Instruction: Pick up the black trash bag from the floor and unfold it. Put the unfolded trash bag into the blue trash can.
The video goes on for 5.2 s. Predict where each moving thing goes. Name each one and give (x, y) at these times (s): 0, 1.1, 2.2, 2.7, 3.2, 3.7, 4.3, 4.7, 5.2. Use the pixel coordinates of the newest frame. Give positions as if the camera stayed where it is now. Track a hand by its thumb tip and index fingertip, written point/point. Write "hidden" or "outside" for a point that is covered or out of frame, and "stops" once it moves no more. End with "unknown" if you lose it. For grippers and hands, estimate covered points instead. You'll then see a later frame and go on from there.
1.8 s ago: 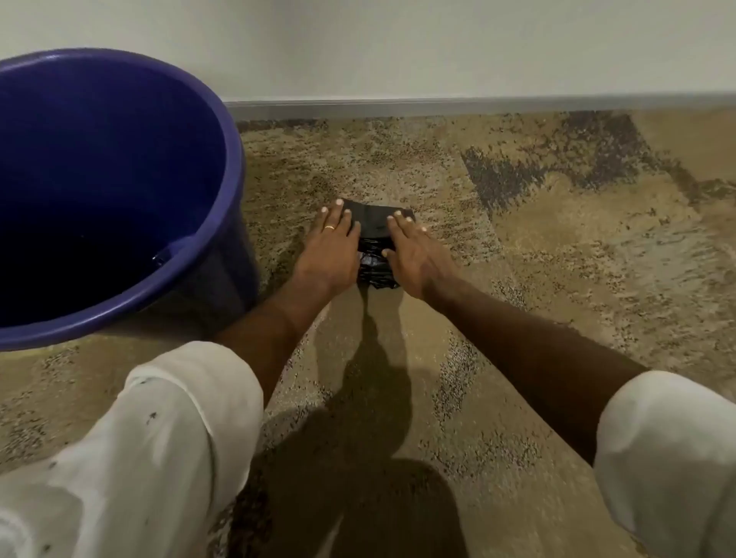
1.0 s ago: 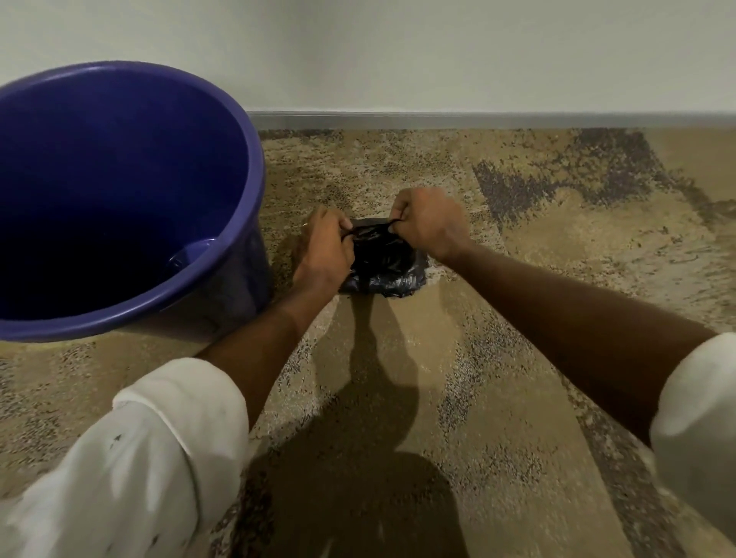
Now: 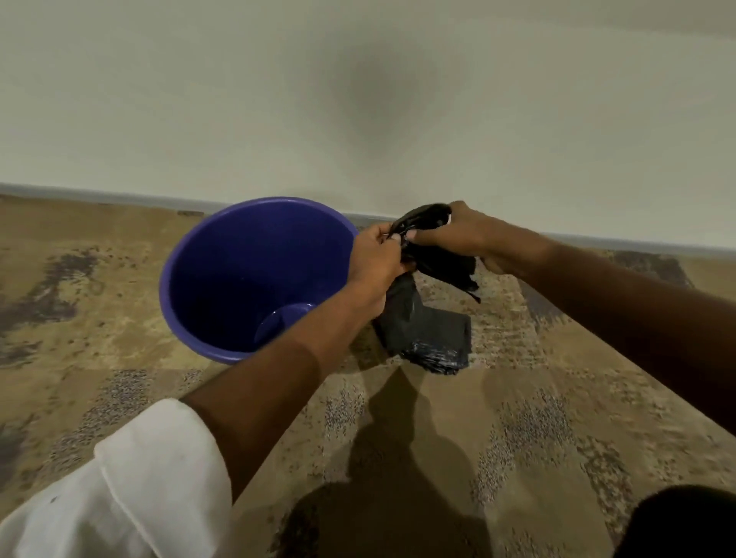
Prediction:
black trash bag: (421, 259) (141, 173) (216, 229) (275, 281) (279, 304) (281, 293) (278, 279) (278, 275) (287, 282)
left hand: (396, 238)/(406, 232) (57, 144)/(94, 134) (123, 242)/(80, 232) (219, 377)/(174, 276) (228, 390)/(159, 285) (179, 287)/(175, 290) (189, 250)/(180, 221) (190, 256)/(184, 215) (179, 278)/(182, 237)
right hand: (402, 235)/(436, 218) (113, 143)/(103, 51) (346, 241)/(343, 196) (407, 236)/(400, 228) (399, 265)/(390, 264) (373, 234)/(376, 231) (330, 229)/(330, 228) (300, 241)/(300, 196) (281, 233)/(280, 202)

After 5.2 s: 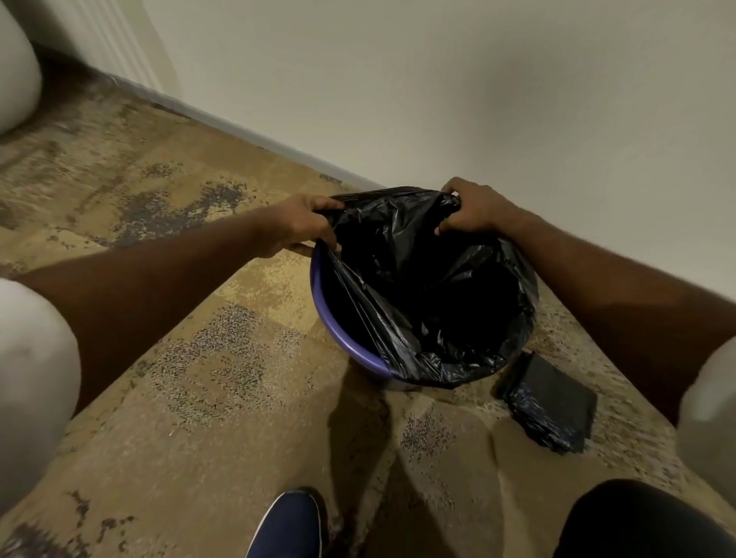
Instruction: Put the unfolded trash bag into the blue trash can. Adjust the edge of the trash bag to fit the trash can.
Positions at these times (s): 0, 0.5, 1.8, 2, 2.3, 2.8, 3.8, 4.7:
black trash bag: (428, 288) (424, 295) (416, 285) (414, 281) (412, 275) (423, 288) (442, 311) (436, 319)
blue plastic trash can: (414, 297) (414, 297) (414, 297) (414, 297) (414, 297) (423, 296) (441, 325) (435, 319)
left hand: (336, 249)/(348, 208) (333, 252)/(346, 230) (308, 267)/(318, 250) (297, 266)/(315, 244) (295, 253)/(302, 240) (337, 275)/(342, 250) (348, 291)/(358, 256) (355, 287)/(369, 254)
right hand: (438, 234)/(445, 200) (408, 224)/(405, 214) (347, 402)/(326, 365) (351, 433)/(336, 378) (374, 371)/(371, 338) (420, 311)/(427, 324) (397, 337)/(414, 293) (492, 291)/(513, 236)

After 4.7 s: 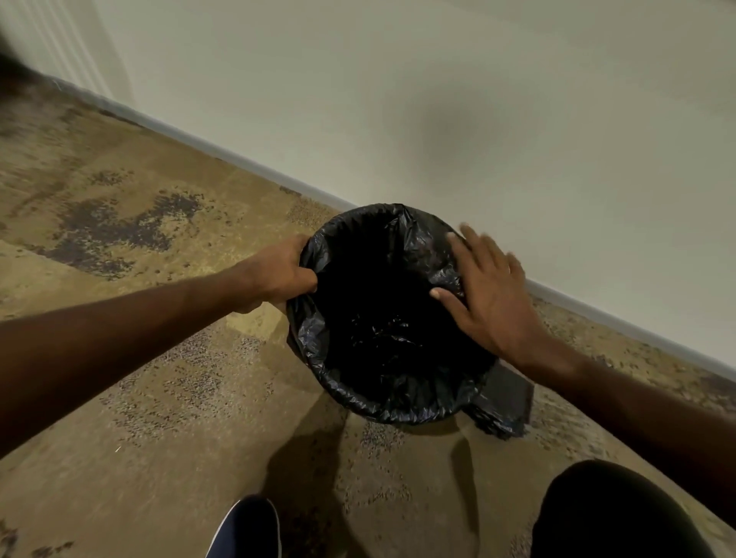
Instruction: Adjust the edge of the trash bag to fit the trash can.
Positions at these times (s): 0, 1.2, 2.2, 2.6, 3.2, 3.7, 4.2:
black trash bag: (389, 313) (380, 326) (364, 294) (347, 277) (202, 68) (169, 73) (183, 98)
blue plastic trash can: (389, 316) (381, 328) (367, 298) (355, 281) (185, 70) (145, 67) (166, 96)
left hand: (314, 285)/(327, 255) (296, 297)/(309, 262) (278, 292)/(272, 277) (227, 261)/(241, 273) (32, 42)/(55, 35) (68, 47)/(85, 53) (103, 80)/(116, 87)
right hand: (436, 286)/(452, 239) (466, 234)/(460, 235) (452, 327)/(457, 322) (435, 298)/(441, 288) (308, 98)/(320, 96) (241, 101)/(245, 101) (242, 116)/(244, 118)

